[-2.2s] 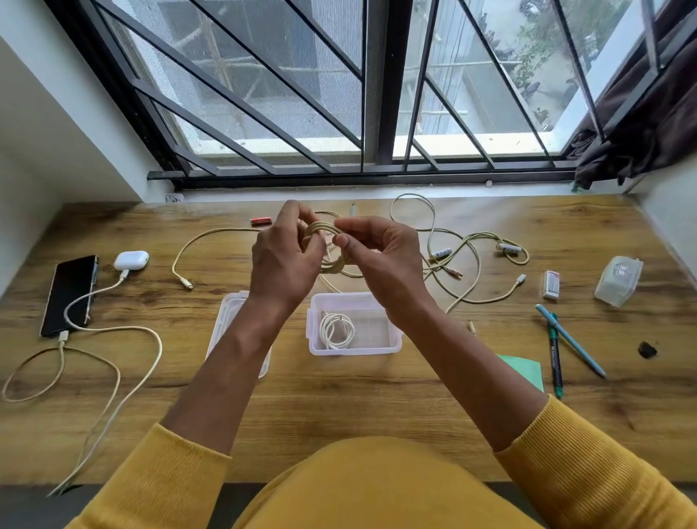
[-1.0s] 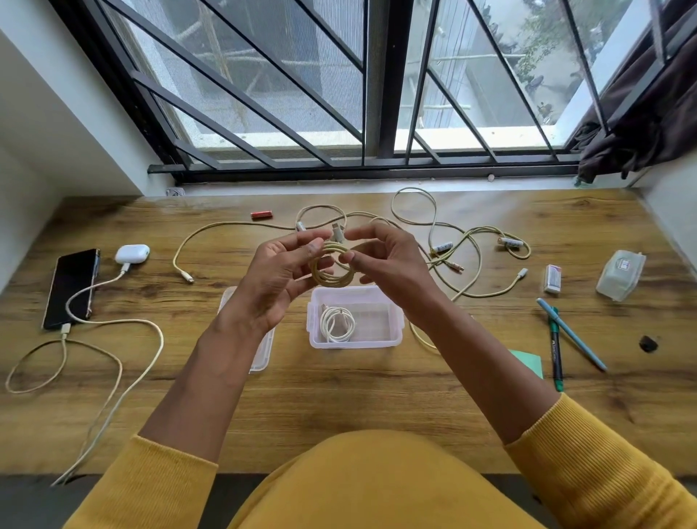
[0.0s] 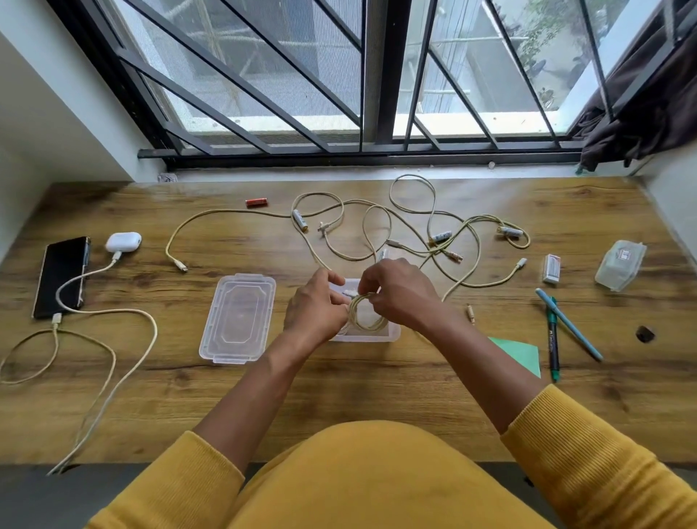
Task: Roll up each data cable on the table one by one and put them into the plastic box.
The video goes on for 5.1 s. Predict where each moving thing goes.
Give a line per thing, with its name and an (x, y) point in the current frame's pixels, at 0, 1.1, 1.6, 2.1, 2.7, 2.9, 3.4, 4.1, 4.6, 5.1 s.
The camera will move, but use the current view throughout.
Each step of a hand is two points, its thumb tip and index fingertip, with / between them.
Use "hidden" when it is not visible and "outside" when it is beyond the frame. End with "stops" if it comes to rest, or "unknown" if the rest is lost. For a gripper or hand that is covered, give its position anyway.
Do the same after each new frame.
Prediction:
beige braided data cable: (340, 229) (340, 229) (340, 229) (346, 225) (376, 215) (373, 198) (351, 180) (339, 156) (318, 186) (337, 168)
left hand: (346, 306)/(341, 282) (349, 280)/(351, 278) (374, 252)/(377, 253) (377, 231)/(368, 238) (374, 210)/(372, 208) (374, 190)/(368, 192) (317, 160)/(333, 171) (314, 197)/(322, 188) (310, 156)/(321, 150) (280, 173)/(296, 185)
right hand: (374, 297)/(358, 291) (400, 271)/(388, 269) (434, 265)/(429, 259) (407, 259)/(403, 252) (374, 256)/(374, 239) (355, 256)/(351, 247) (335, 215)/(321, 209) (381, 157)/(365, 139) (334, 259)/(327, 256) (383, 175)/(369, 177)

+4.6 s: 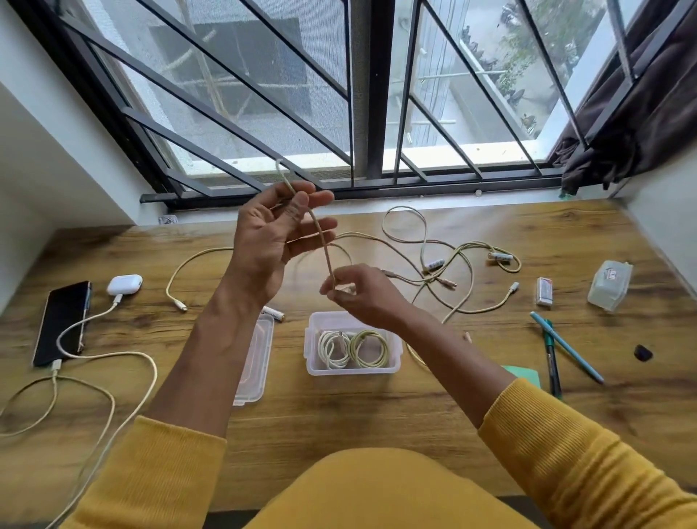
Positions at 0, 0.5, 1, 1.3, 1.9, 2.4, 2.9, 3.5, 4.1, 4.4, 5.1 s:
beige braided data cable: (313, 224) (329, 206) (341, 206) (350, 223) (371, 221) (386, 232) (341, 241) (359, 205) (386, 198) (371, 214) (343, 229)
left hand: (303, 200)/(313, 194) (276, 215)/(291, 225) (325, 193)/(320, 162) (339, 208)/(335, 215) (347, 245)/(355, 255) (370, 271)/(376, 265) (340, 222)/(352, 215) (338, 201)/(342, 210) (378, 264)/(384, 244) (358, 249)/(359, 240) (333, 208)/(344, 202)
right hand: (331, 293)/(324, 290) (372, 214)/(360, 215) (361, 201)/(338, 211) (365, 215)/(340, 225) (385, 198)/(357, 183) (379, 226)/(377, 187) (356, 240)/(342, 256) (373, 207)/(346, 218) (380, 183)/(377, 148) (363, 219)/(350, 184) (345, 230)/(340, 254)

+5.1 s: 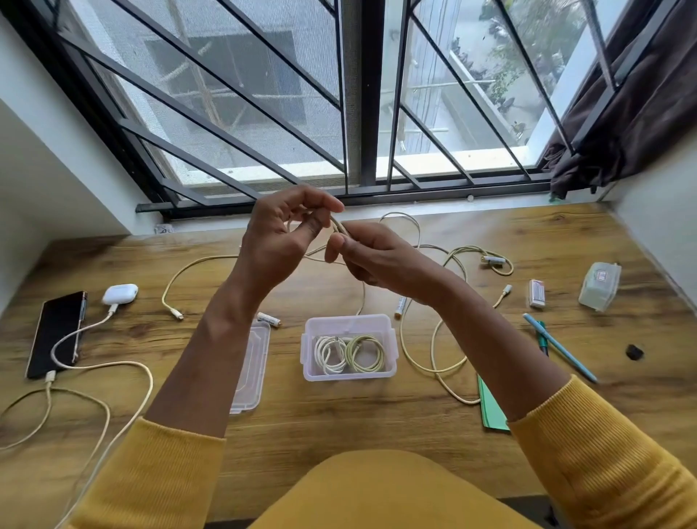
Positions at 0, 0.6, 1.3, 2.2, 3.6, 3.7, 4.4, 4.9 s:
beige braided data cable: (338, 235) (334, 231) (339, 241) (382, 214) (350, 230) (349, 226) (372, 194) (367, 211)
left hand: (327, 214)/(337, 209) (323, 205)/(333, 197) (317, 203)/(324, 194) (368, 270)/(372, 247) (342, 213)/(347, 205) (333, 207)/(345, 204) (350, 240)/(353, 214) (335, 243)/(356, 239)
right hand: (339, 236)/(335, 259) (341, 226)/(323, 251) (341, 222)/(327, 259) (381, 191)/(370, 180) (356, 231)/(350, 259) (351, 227)/(353, 253) (389, 155)/(375, 161) (357, 208)/(352, 221)

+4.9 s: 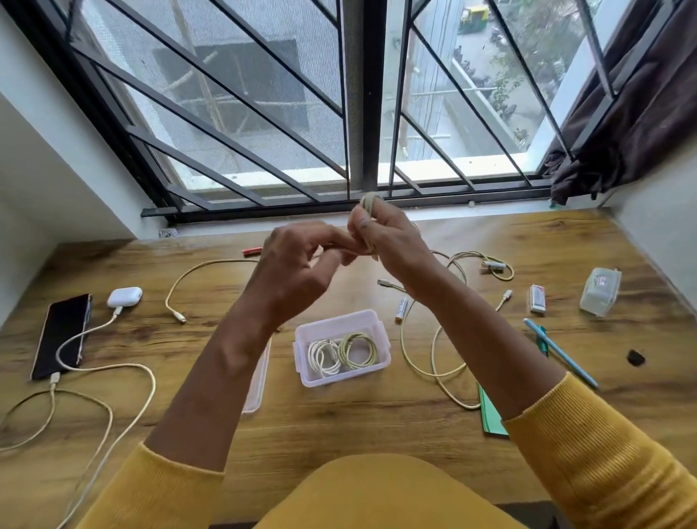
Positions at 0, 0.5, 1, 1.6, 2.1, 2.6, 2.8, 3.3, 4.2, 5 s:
beige braided data cable: (367, 216) (336, 252) (351, 237) (333, 238) (319, 252) (333, 257) (331, 256) (332, 248) (336, 239) (342, 245)
left hand: (336, 247)/(356, 244) (324, 230)/(327, 221) (327, 220)/(345, 226) (303, 219)/(311, 238) (296, 228)/(299, 250) (313, 232)/(313, 251) (311, 231)/(313, 248) (313, 224)/(320, 246) (309, 220)/(315, 241) (303, 227)/(316, 245)
right hand: (357, 213)/(353, 226) (342, 210)/(340, 277) (351, 215)/(358, 243) (362, 209)/(337, 225) (353, 237)/(351, 233) (361, 249)/(337, 244) (337, 249)/(334, 244) (346, 240)/(338, 217) (347, 231)/(368, 237) (362, 236)/(352, 224)

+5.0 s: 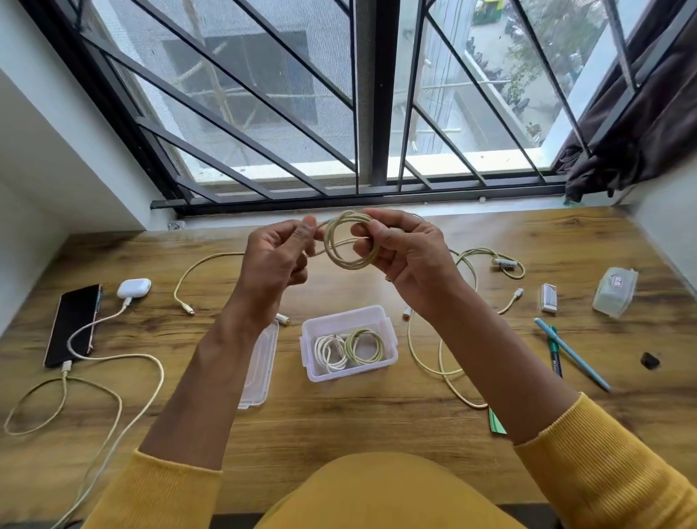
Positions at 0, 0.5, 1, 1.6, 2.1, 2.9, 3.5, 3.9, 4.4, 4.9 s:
beige braided data cable: (351, 240) (354, 253) (347, 240) (336, 247) (344, 245) (339, 258) (358, 226) (347, 238) (333, 251) (330, 259)
left hand: (312, 221)/(325, 239) (307, 228)/(331, 235) (347, 242)/(325, 229) (326, 239)/(324, 250) (334, 220)/(337, 245) (342, 234)/(293, 185) (326, 233)/(343, 215) (337, 245)/(321, 224) (323, 250)/(312, 240) (321, 248)/(315, 243)
right hand: (372, 231)/(362, 219) (365, 242)/(361, 231) (362, 232)/(357, 219) (355, 238)/(352, 225) (360, 240)/(355, 220) (357, 252)/(352, 243) (373, 226)/(366, 219) (364, 234)/(358, 222) (349, 251)/(349, 242) (354, 268)/(344, 254)

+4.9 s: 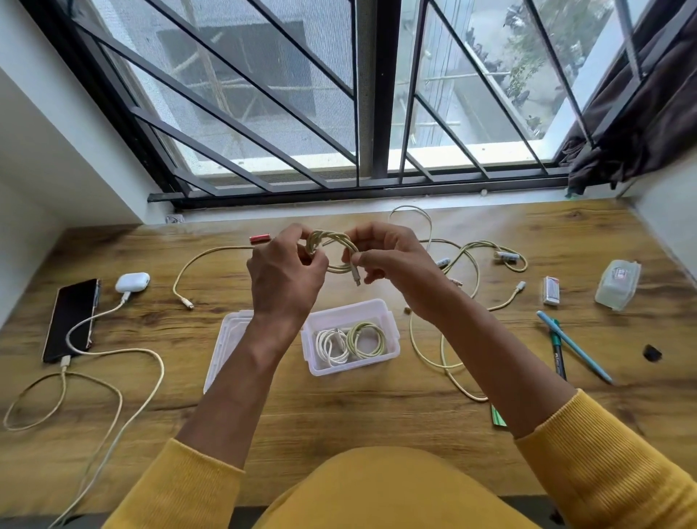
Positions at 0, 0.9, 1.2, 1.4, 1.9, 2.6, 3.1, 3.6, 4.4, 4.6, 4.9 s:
beige braided data cable: (332, 252) (352, 265) (354, 265) (350, 264) (340, 282) (350, 336) (357, 341) (359, 343) (368, 345) stops
left hand: (323, 240)/(317, 236) (345, 286)/(347, 274) (337, 281)/(350, 278) (335, 281)/(344, 274) (331, 273)/(322, 269) (343, 338)/(331, 328) (348, 338)/(336, 332) (344, 328)/(333, 319) (366, 291)/(374, 291) (388, 288)/(395, 287) (408, 278)/(410, 272)
right hand: (356, 261)/(346, 246) (368, 256)/(365, 248) (369, 255)/(366, 246) (365, 257)/(362, 247) (360, 283)/(353, 266) (362, 324)/(359, 309) (358, 330)/(364, 313) (359, 326)/(360, 310) (416, 300)/(415, 301) (441, 297)/(438, 298) (461, 293)/(459, 291)

